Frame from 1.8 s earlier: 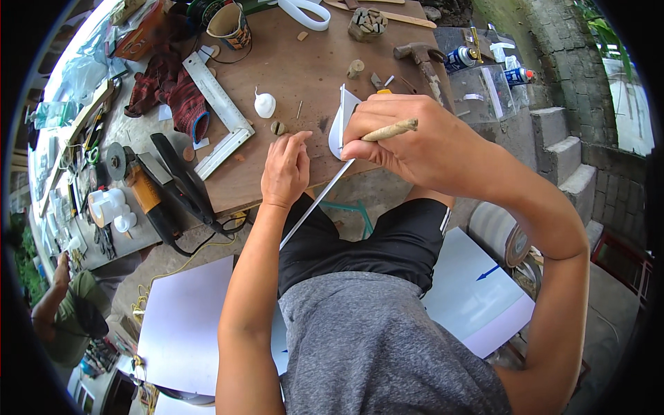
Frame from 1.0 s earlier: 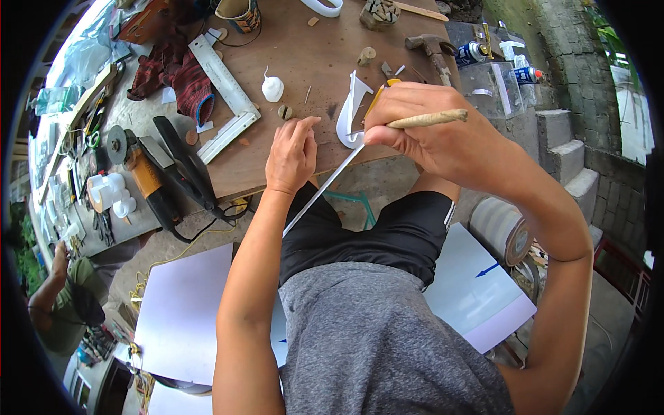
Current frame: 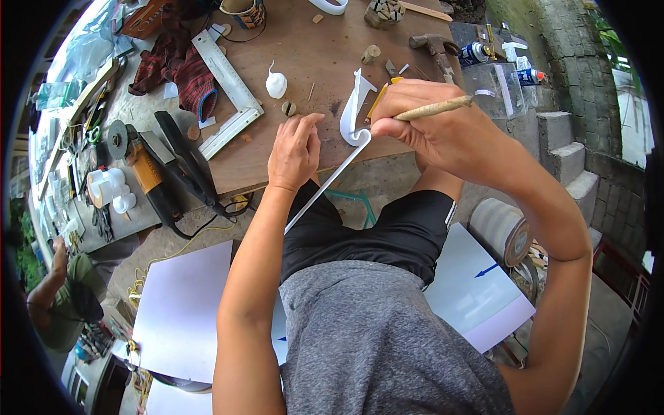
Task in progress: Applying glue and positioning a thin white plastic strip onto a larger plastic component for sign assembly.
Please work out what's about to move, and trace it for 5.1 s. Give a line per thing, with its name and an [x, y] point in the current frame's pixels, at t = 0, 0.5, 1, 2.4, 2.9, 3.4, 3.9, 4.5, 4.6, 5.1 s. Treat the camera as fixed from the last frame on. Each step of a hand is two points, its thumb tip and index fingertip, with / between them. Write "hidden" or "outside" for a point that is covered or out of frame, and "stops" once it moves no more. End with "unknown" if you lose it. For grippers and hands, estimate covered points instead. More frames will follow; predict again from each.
thin metal rod with wooden handle: [403, 116] [409, 118] [395, 128] [425, 129] [388, 125] [384, 135] [391, 134] [390, 137] [391, 134] [398, 132]
left hand: [314, 132]/[322, 117] [314, 131]/[320, 117] [310, 132]/[317, 117] [307, 133]/[318, 117] [328, 119]/[344, 102] [345, 107]/[347, 98] [352, 107]/[348, 100] stops
right hand: [375, 140]/[386, 125] [379, 140]/[389, 124] [372, 146]/[386, 132] [406, 144]/[417, 132] [388, 141]/[375, 123] [372, 152]/[360, 125] [374, 151]/[382, 131] [375, 151]/[383, 133] [375, 150]/[383, 132] [383, 149]/[388, 133]

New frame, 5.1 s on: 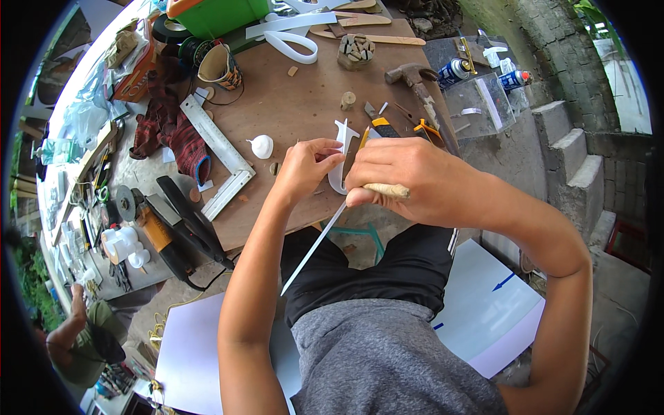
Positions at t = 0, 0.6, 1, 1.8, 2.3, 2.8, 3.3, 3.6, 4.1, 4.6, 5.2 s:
thin metal rod with wooden handle: [371, 187] [372, 191] [371, 191] [374, 193] [375, 190] [373, 189] [376, 193] [377, 193] [378, 200] [379, 192] [495, 128]
right hand: [359, 206]/[362, 190] [358, 207]/[362, 191] [360, 206]/[363, 192] [368, 202]/[364, 195] [365, 203]/[364, 194] [363, 202]/[364, 193] [366, 203]/[368, 194] [367, 205]/[367, 195] [369, 212]/[369, 202] [369, 206]/[368, 196] [532, 143]/[508, 134]

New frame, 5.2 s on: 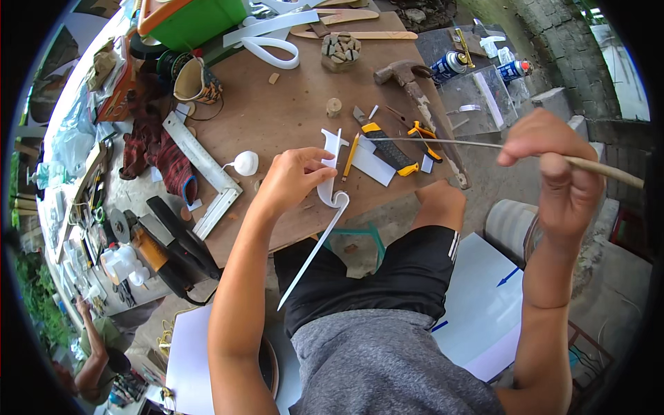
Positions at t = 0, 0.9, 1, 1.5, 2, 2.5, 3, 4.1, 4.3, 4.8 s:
thin metal rod with wooden handle: [498, 146] [462, 181] [441, 189] [361, 218] [348, 218] [358, 221] [365, 215] [360, 222] [358, 220] [353, 226]
right hand: [542, 170]/[513, 152] [459, 220]/[444, 184] [415, 220]/[418, 187] [353, 228]/[354, 207] [341, 232]/[344, 213] [349, 226]/[348, 215] [355, 222]/[356, 214] [352, 224]/[349, 210] [350, 229]/[350, 213] [353, 227]/[347, 221]

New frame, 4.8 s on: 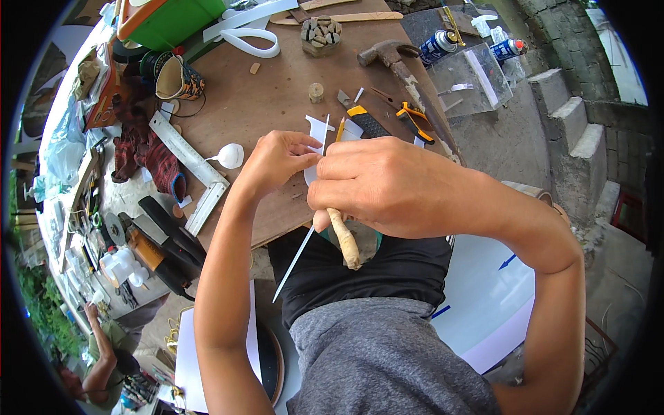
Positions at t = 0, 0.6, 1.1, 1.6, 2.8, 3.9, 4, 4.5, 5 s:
thin metal rod with wooden handle: [335, 216] [328, 212] [330, 213] [566, 109] [480, 63] [477, 65] [475, 65] [484, 65] [485, 76]
left hand: [316, 163]/[315, 150] [317, 161]/[315, 149] [314, 162]/[314, 149] [318, 158]/[314, 147] [307, 163]/[303, 152] stops
right hand: [335, 217]/[328, 211] [329, 219]/[325, 208] [322, 226]/[327, 207] [574, 149]/[540, 130] [480, 67]/[481, 63] [478, 68]/[478, 64] [475, 67]/[477, 63] [477, 64]/[484, 59] [399, 125]/[389, 117]

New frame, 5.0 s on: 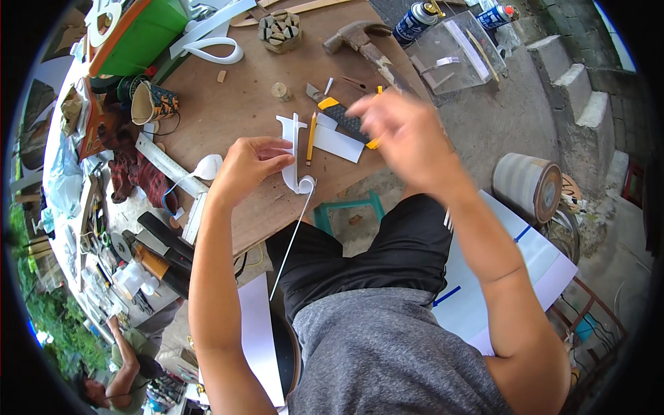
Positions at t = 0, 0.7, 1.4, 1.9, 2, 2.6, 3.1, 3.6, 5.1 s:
small white glue bottle with long nozzle: [207, 167] [207, 167] [207, 167] [207, 167] [207, 167] [207, 167] [207, 167] [207, 167] [252, 249]
left hand: [292, 159]/[288, 147] [295, 158]/[292, 146] [296, 157]/[294, 144] [295, 155]/[292, 143] [295, 156]/[292, 143] [297, 156]/[295, 143] [288, 154]/[286, 143] [223, 211]/[206, 202] [268, 252]/[254, 231]
right hand: [375, 114]/[364, 106] [303, 164]/[309, 164] [299, 172]/[312, 177] [295, 173]/[305, 178] [295, 172]/[304, 177] [300, 171]/[309, 174] [303, 170]/[312, 172] [304, 172]/[312, 174] [313, 163]/[319, 168]

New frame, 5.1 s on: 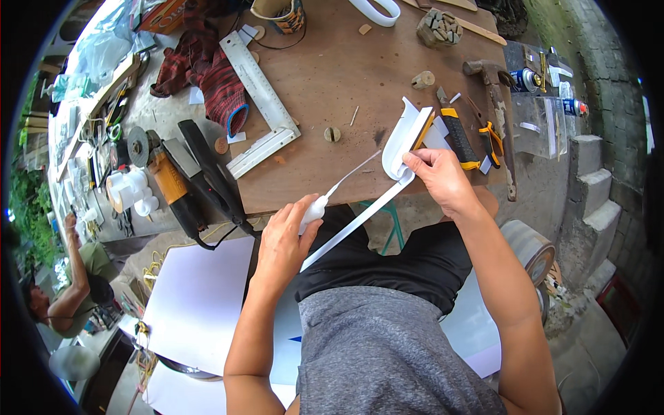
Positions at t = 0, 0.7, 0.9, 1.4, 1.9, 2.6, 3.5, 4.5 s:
small white glue bottle with long nozzle: [312, 213] [330, 215] [332, 215] [333, 216] [335, 216] [334, 222] [291, 173] [291, 173]
left hand: [316, 222]/[313, 194] [332, 225]/[326, 197] [334, 226]/[329, 198] [332, 227]/[330, 200] [332, 227]/[331, 201] [330, 234]/[330, 208] [306, 175]/[288, 162] [378, 179]/[388, 160]

